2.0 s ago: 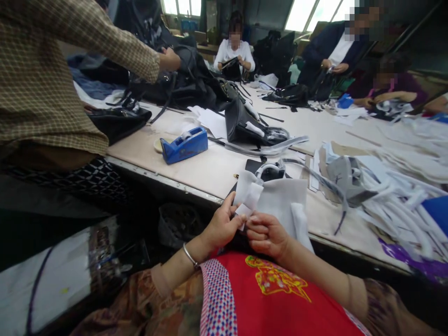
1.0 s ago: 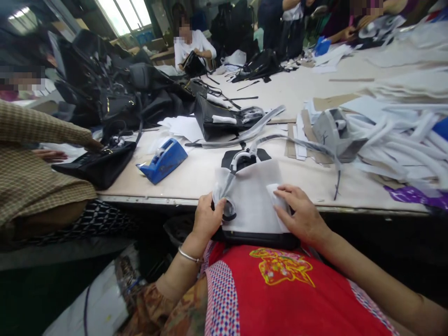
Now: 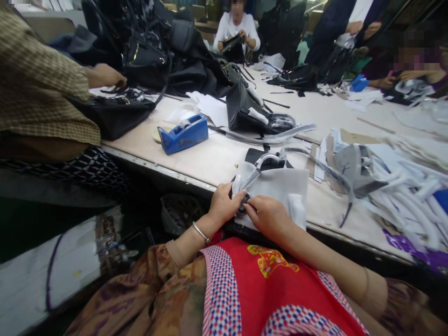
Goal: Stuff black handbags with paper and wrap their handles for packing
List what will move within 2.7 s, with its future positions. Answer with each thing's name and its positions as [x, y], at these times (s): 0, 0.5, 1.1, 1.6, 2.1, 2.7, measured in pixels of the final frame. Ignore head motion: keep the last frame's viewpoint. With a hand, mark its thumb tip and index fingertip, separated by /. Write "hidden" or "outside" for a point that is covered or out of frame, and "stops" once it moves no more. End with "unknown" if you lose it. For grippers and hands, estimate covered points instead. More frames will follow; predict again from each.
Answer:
black handbag with white foam sheet: [270, 189] [269, 189] [271, 192] [277, 204] [297, 212] [297, 212]
black strap in white sleeve: [328, 168] [328, 168] [328, 168] [328, 168] [329, 168] [318, 182]
left hand: [243, 192]/[239, 189] [245, 194]/[238, 189] [246, 195]/[238, 189] [248, 208]/[248, 187] [284, 201]/[288, 194] [363, 133]/[368, 153]
right hand: [246, 205]/[249, 210] [252, 211]/[248, 210] [251, 215]/[250, 213] [322, 214]/[317, 204] [346, 209]/[349, 211] [374, 228]/[376, 213]

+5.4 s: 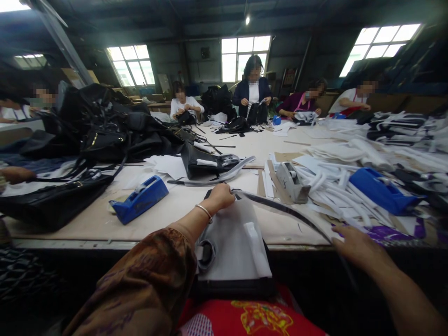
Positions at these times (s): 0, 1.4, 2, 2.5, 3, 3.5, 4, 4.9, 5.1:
black handbag with white foam sheet: [232, 243] [230, 243] [231, 243] [243, 258] stops
black strap in white sleeve: [287, 210] [274, 199] [277, 204] [251, 207] [248, 209] [252, 212] [242, 208] [218, 192] [228, 195]
left hand: [231, 197]/[230, 199] [237, 188]/[239, 184] [220, 177]/[220, 175] [238, 170]/[243, 177] [239, 178]/[247, 185] [250, 181]/[257, 192] [228, 158]/[237, 163] [232, 214]/[234, 215] [238, 222]/[240, 228]
right hand: [325, 229]/[324, 223] [268, 203]/[266, 187] [283, 220]/[277, 212] [261, 231]/[259, 234] [255, 236]/[252, 240] [278, 260]/[247, 242] [251, 265]/[252, 277] [252, 228]/[243, 242] [248, 226]/[244, 232]

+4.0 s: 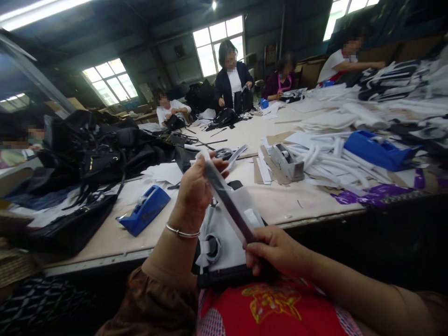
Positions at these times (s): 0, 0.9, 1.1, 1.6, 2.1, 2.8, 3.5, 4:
black strap in white sleeve: [225, 198] [205, 188] [216, 189] [227, 189] [225, 189] [230, 190] [224, 192] [228, 191]
left hand: [206, 154]/[216, 157] [221, 205]/[226, 206] [228, 212]/[232, 216] [235, 217]/[233, 219] [232, 219]/[235, 222] [234, 220]/[232, 219] [232, 218]/[230, 221] [234, 219]/[236, 223]
right hand: [245, 248]/[249, 258] [243, 215]/[240, 229] [241, 213]/[240, 220] [244, 216]/[238, 221] [237, 217]/[237, 222] [235, 214]/[241, 224] [240, 224]/[244, 233] [239, 224]/[243, 233]

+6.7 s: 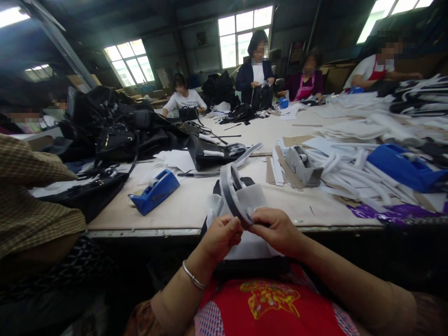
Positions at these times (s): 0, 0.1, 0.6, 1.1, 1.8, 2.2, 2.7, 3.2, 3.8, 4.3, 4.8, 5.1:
black handbag with white foam sheet: [246, 239] [246, 239] [246, 239] [246, 239] [246, 239] [246, 239] [246, 239] [246, 239] [244, 223] [231, 219] stops
black strap in white sleeve: [232, 198] [233, 195] [250, 198] [239, 200] [245, 206] [242, 202] [243, 200] [246, 202] [244, 205] [239, 212] hidden hidden
small white foam strip: [273, 244] [273, 244] [273, 244] [273, 244] [273, 244] [273, 244] [273, 244] [273, 244] [258, 242] [248, 220] [244, 223] [244, 223]
left hand: [244, 221]/[248, 227] [242, 216]/[246, 225] [249, 227]/[256, 225] [242, 213]/[241, 222] [250, 221]/[245, 227] [246, 205]/[241, 213] [247, 205]/[249, 208] [246, 201]/[248, 205] [247, 204]/[248, 209] [244, 215]/[247, 222] [242, 223]/[247, 232] [245, 225]/[247, 233]
right hand: [248, 226]/[249, 231] [249, 226]/[250, 234] [252, 219]/[251, 225] [251, 226]/[248, 230] [247, 218]/[252, 222] [250, 211]/[253, 216] [244, 200]/[248, 204] [256, 208]/[256, 211] [266, 252]/[271, 256] [246, 227]/[247, 230] [242, 226]/[250, 233] [247, 223]/[252, 233]

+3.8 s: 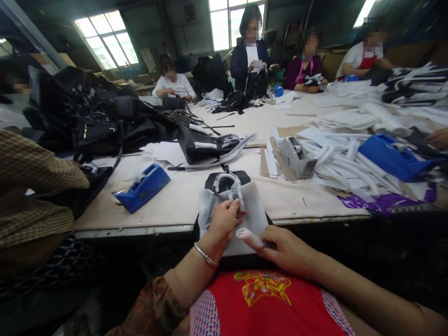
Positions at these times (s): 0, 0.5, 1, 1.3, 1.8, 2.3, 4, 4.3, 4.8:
black handbag with white foam sheet: [237, 220] [223, 217] [219, 219] [221, 217] [224, 217] [225, 214] stops
black strap in white sleeve: [237, 201] [232, 209] hidden hidden hidden hidden hidden hidden [238, 216]
small white foam strip: [251, 239] [240, 219] [236, 221] [236, 221] [243, 219] [244, 219] stops
left hand: [239, 199]/[241, 204] [237, 211]/[240, 218] [235, 221]/[239, 229] [238, 222]/[240, 229] [244, 221]/[245, 226] [244, 220]/[245, 222] [244, 222]/[247, 223] stops
right hand: [259, 248]/[264, 251] [239, 226]/[240, 227] [235, 224]/[243, 230] [239, 221]/[245, 230] [278, 189]/[276, 188] [289, 181]/[289, 180] unknown

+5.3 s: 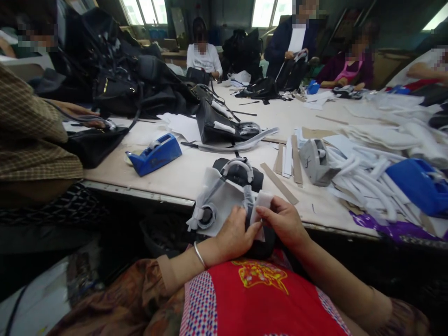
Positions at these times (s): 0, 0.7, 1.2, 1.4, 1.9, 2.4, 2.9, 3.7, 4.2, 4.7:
black handbag with white foam sheet: [232, 203] [234, 204] [239, 205] [241, 203] [245, 203] [245, 204] [236, 205] [229, 204] [231, 202] [232, 199]
black strap in white sleeve: [249, 203] [249, 206] [250, 209] [251, 211] [252, 214] [252, 212] [248, 212] [241, 211] [244, 207] hidden
small white foam strip: [260, 213] [257, 214] [253, 212] [253, 210] [249, 211] [248, 212] [253, 214] [251, 215] [255, 212] hidden
brown cardboard strip: [279, 184] [279, 184] [273, 174] [270, 170] [272, 221] [267, 222] [261, 217] hidden hidden [236, 209]
left hand: [258, 223]/[254, 219] [254, 223]/[256, 223] [256, 221]/[258, 223] [257, 220]/[258, 222] [256, 221]/[256, 222] [256, 222]/[255, 223] [255, 225]/[256, 227] [251, 227]/[249, 225] [250, 226]/[254, 222] [239, 214]/[237, 211]
right hand: [257, 208]/[257, 206] [262, 203]/[261, 205] [273, 176]/[280, 174] [272, 176]/[272, 176] [288, 222]/[293, 231] [280, 223]/[281, 230] [264, 219]/[264, 225] [256, 219]/[250, 223] [240, 217]/[241, 214] unknown

